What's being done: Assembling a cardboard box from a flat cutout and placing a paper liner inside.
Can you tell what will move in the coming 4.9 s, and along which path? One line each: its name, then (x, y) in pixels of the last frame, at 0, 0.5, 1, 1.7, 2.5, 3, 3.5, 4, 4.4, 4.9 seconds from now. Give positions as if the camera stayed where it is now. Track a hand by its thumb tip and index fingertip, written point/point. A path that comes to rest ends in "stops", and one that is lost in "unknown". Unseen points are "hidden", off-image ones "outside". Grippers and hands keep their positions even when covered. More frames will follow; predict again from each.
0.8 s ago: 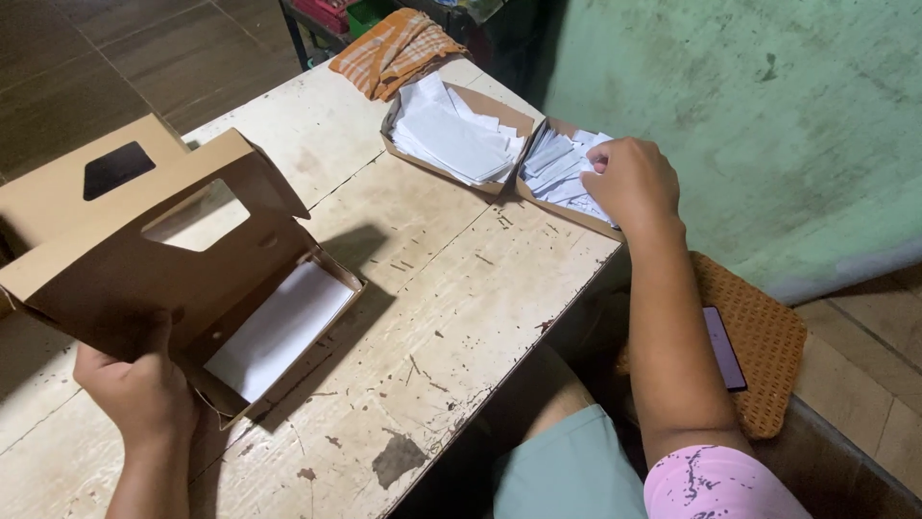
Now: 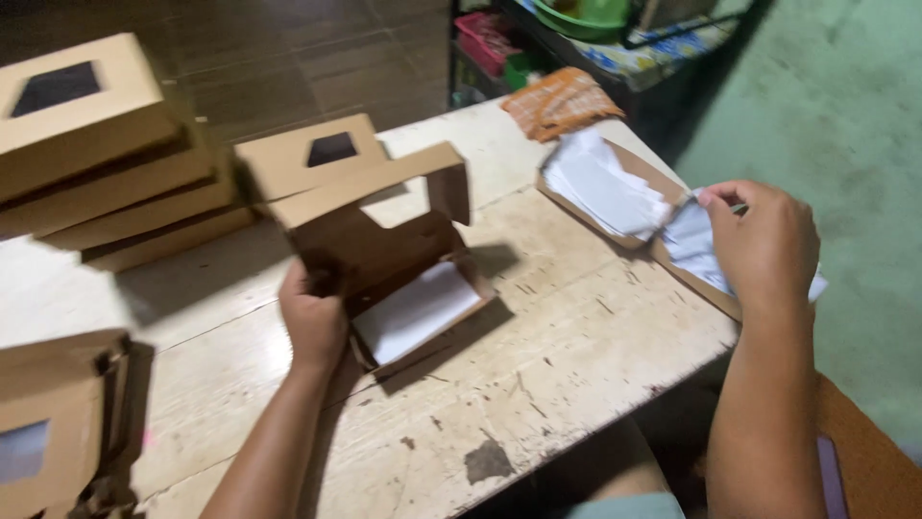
brown cardboard box with window: (392, 267) (401, 263) (391, 257) (396, 242) (426, 246) (436, 242) (444, 242) (445, 242) (446, 241) (421, 250)
small folded white paper: (706, 200) (386, 284) (387, 280) hidden hidden hidden hidden hidden hidden hidden
left hand: (354, 271)/(340, 268) (357, 282)/(342, 262) (328, 255)/(320, 255) (344, 290)/(307, 215) (374, 309)/(352, 217) (368, 295)/(333, 213) (384, 301)/(366, 223) (385, 300)/(364, 225) (371, 309)/(369, 231) (375, 270)/(338, 222)
right hand: (711, 198)/(705, 206) (392, 290)/(385, 284) (444, 231)/(477, 238) (461, 284)/(428, 194) (415, 299)/(370, 253) (410, 295)/(391, 238) (414, 298)/(392, 244) (414, 303)/(392, 246) (422, 297)/(388, 249) (429, 236)/(430, 196)

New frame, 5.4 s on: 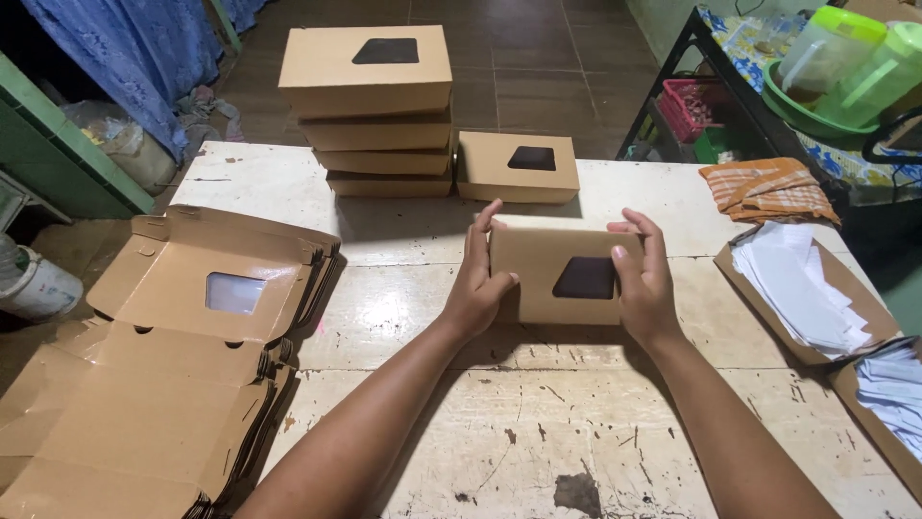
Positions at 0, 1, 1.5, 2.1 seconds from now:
brown cardboard box with window: (565, 271) (563, 301) (568, 314) (541, 126)
left hand: (511, 282)/(499, 203) (520, 269)/(527, 241) (490, 245)/(521, 264) (499, 247)/(526, 265)
right hand: (619, 250)/(623, 216) (526, 363)/(540, 252) (534, 374)/(528, 273) (514, 179)/(496, 91)

